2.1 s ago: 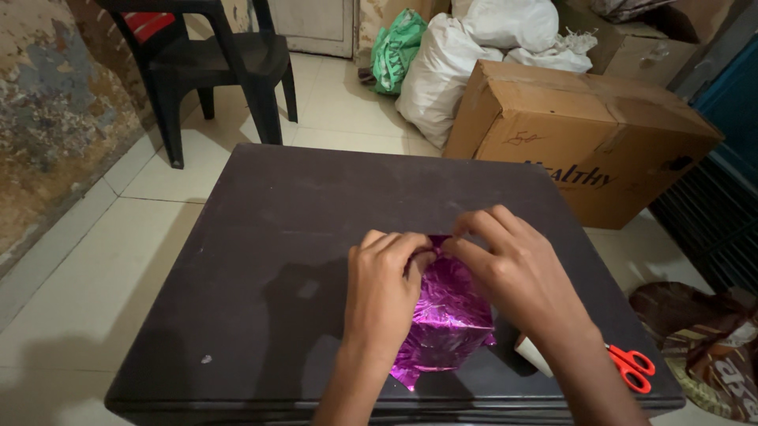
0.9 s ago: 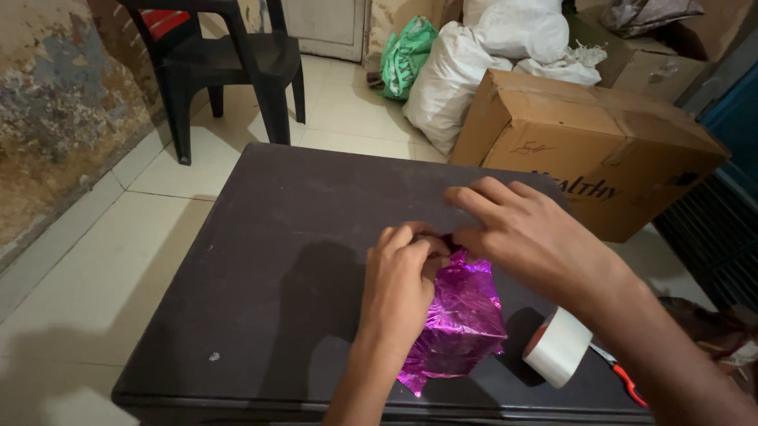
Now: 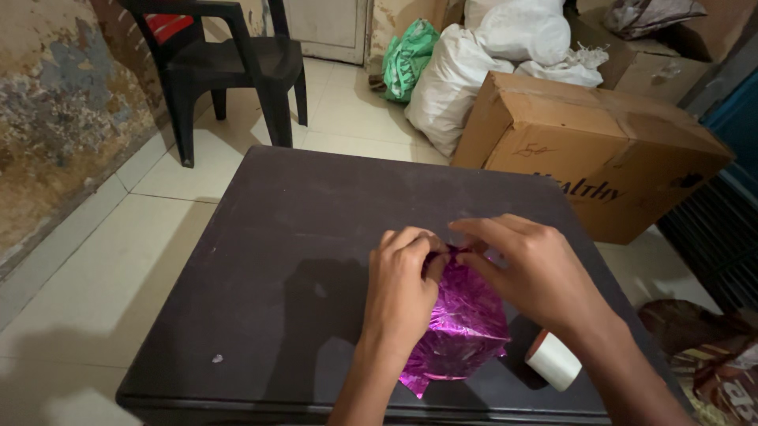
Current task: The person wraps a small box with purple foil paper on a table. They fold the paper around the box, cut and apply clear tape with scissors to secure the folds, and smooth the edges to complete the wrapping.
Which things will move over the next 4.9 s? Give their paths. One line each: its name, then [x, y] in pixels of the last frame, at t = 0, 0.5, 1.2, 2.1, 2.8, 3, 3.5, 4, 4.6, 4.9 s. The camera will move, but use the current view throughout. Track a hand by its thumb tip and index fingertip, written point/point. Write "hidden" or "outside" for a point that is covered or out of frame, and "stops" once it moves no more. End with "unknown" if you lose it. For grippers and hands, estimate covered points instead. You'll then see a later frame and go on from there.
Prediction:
small box wrapped in purple foil: [458, 321] [460, 317] [460, 318] [460, 317] [446, 316] [443, 312] [439, 309] stops
left hand: [441, 256]/[440, 248] [443, 256]/[445, 250] [444, 257]/[448, 246] [444, 254]/[442, 248] [428, 267]/[441, 251] [418, 253]/[426, 234] [444, 266]/[426, 239] [441, 264]/[417, 235] [417, 262]/[420, 242] [420, 261]/[420, 239]
right hand: [469, 262]/[458, 225] [496, 247]/[463, 237] [467, 247]/[469, 236] [477, 252]/[473, 218] [466, 291]/[486, 289] [459, 290]/[484, 277] [455, 291]/[493, 270] [460, 285]/[453, 258] [448, 272]/[453, 255] [448, 269]/[451, 254]

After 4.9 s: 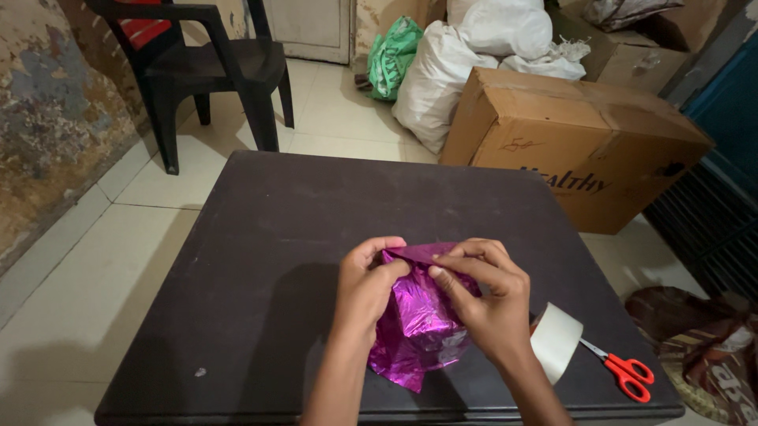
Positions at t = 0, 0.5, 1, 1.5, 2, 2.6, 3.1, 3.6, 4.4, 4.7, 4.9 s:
small box wrapped in purple foil: [424, 315] [422, 314] [421, 314] [422, 316] [424, 304] [431, 300] [432, 296] [440, 296] [442, 305] [434, 308] [433, 308]
roll of clear tape: [554, 342] [554, 342] [554, 342] [554, 342] [554, 342] [554, 342] [554, 342] [554, 342] [567, 263] [466, 245] [472, 243]
left hand: [407, 265]/[407, 242] [398, 260]/[404, 241] [398, 263]/[406, 248] [403, 274]/[403, 263] [452, 339]/[428, 291] [449, 336]/[439, 286] [448, 330]/[440, 304] [442, 320]/[439, 291] [434, 328]/[436, 295] [435, 329]/[434, 304] [438, 328]/[434, 304]
right hand: [434, 273]/[437, 257] [432, 283]/[434, 269] [431, 295]/[435, 285] [448, 300]/[442, 293] [470, 271]/[449, 283] [461, 256]/[448, 241] [443, 251]/[452, 248] [613, 263]/[619, 252] [561, 312]/[562, 290] [478, 253]/[467, 242] [526, 243]/[501, 245]

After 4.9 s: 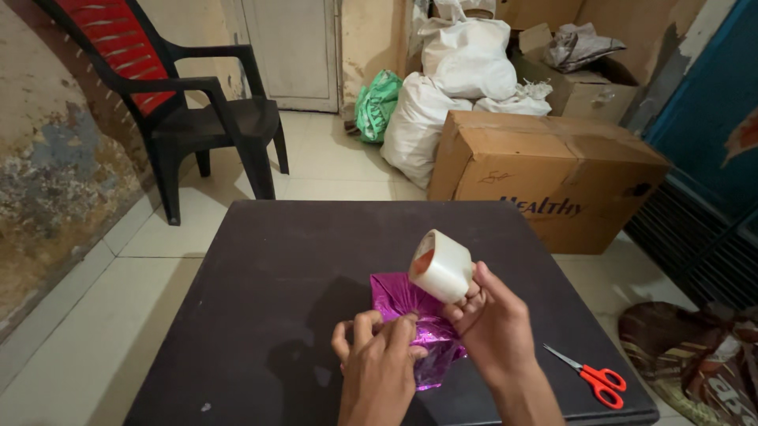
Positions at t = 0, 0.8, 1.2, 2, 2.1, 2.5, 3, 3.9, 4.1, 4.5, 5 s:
small box wrapped in purple foil: [415, 327] [419, 328] [423, 332] [422, 330] [424, 330] [426, 326] [423, 321] [427, 316] [429, 320] [426, 319] [426, 313]
roll of clear tape: [441, 266] [443, 276] [424, 285] [425, 285] [428, 285] [437, 279] [460, 253] [476, 270] [469, 274] [456, 272] [470, 272]
left hand: [420, 344]/[415, 323] [413, 348]/[413, 334] [411, 346]/[417, 330] [427, 344]/[417, 342] [422, 344]/[416, 340] [428, 346]/[411, 312] [424, 355]/[406, 289] [444, 325]/[421, 280] [445, 323]/[421, 274] [434, 305]/[429, 290] [448, 307]/[430, 274]
right hand: [483, 263]/[465, 267] [478, 289]/[458, 272] [463, 295]/[464, 260] [462, 305]/[476, 307] [471, 299]/[482, 301] [487, 279]/[493, 275] [522, 279]/[522, 262] [527, 253]/[522, 247] [519, 258]/[511, 253] [487, 261]/[482, 251] [501, 259]/[483, 263]

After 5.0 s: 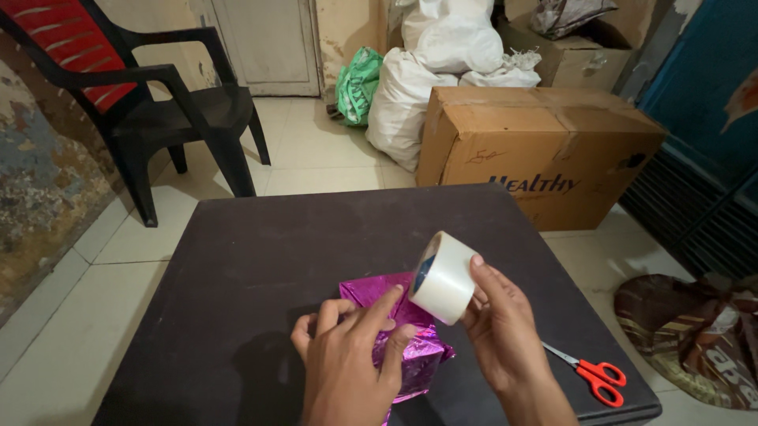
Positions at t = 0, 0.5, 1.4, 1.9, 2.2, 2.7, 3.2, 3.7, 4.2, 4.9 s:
roll of clear tape: [444, 277] [439, 284] [439, 273] [454, 283] [458, 282] [459, 284] [451, 287] [433, 274] [430, 274] [410, 268]
left hand: [415, 325]/[397, 284] [419, 324]/[401, 287] [419, 323]/[405, 281] [421, 330]/[405, 295] [425, 327]/[401, 314] [412, 339]/[413, 301] [407, 342]/[406, 302] [408, 334]/[407, 309] [407, 334]/[405, 310] [411, 325]/[399, 303]
right hand: [479, 261]/[460, 265] [479, 265]/[464, 264] [462, 316]/[469, 239] [512, 264]/[493, 227] [521, 265]/[494, 236] [498, 291]/[490, 256] [495, 306]/[489, 266] [466, 273]/[470, 233] [458, 275]/[458, 239] [441, 302]/[441, 262]

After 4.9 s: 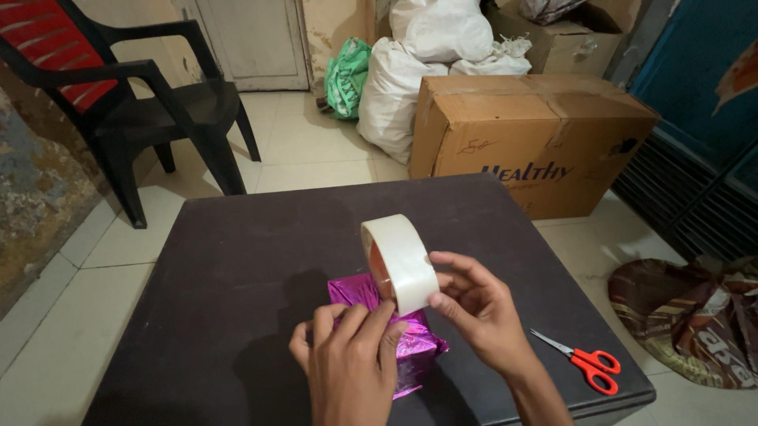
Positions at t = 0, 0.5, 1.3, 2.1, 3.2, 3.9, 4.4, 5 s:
roll of clear tape: [399, 264] [402, 262] [403, 266] [401, 265] [400, 264] [398, 269] [413, 237] [387, 297]
left hand: [401, 323]/[389, 300] [400, 318]/[387, 294] [395, 331]/[390, 302] [393, 327]/[388, 298] [396, 328]/[391, 304] [392, 331]/[389, 305] [398, 340]/[382, 313] [396, 358]/[398, 331]
right hand: [431, 298]/[431, 256] [426, 308]/[430, 252] [417, 318]/[431, 276] [417, 312]/[436, 300] [434, 286]/[426, 249] [426, 304]/[405, 263] [427, 283]/[431, 229] [414, 303]/[422, 252]

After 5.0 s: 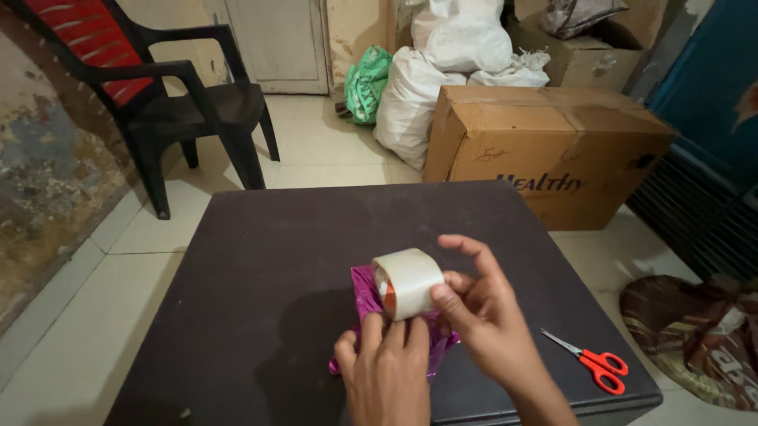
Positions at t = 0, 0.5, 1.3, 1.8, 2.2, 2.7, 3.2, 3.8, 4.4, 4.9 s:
small box wrapped in purple foil: [399, 324] [420, 368] stops
roll of clear tape: [409, 284] [417, 297] [420, 303] [423, 307] [415, 280] [407, 275] [407, 263] [400, 261] [413, 270] [409, 271]
left hand: [414, 342]/[416, 318] [435, 297]/[422, 282] [434, 315]/[422, 296] [399, 286]/[403, 269] [401, 231]/[408, 223] [400, 196]/[399, 197] [388, 182]/[380, 166] [399, 201]/[387, 212] [431, 215]/[428, 212] [409, 274]/[425, 205]
right hand: [434, 290]/[442, 244] [431, 309]/[443, 268] [433, 326]/[443, 280] [416, 340]/[436, 275] [433, 302]/[427, 293] [418, 260]/[420, 267] [418, 245]/[420, 259] [415, 246]/[415, 256] stops

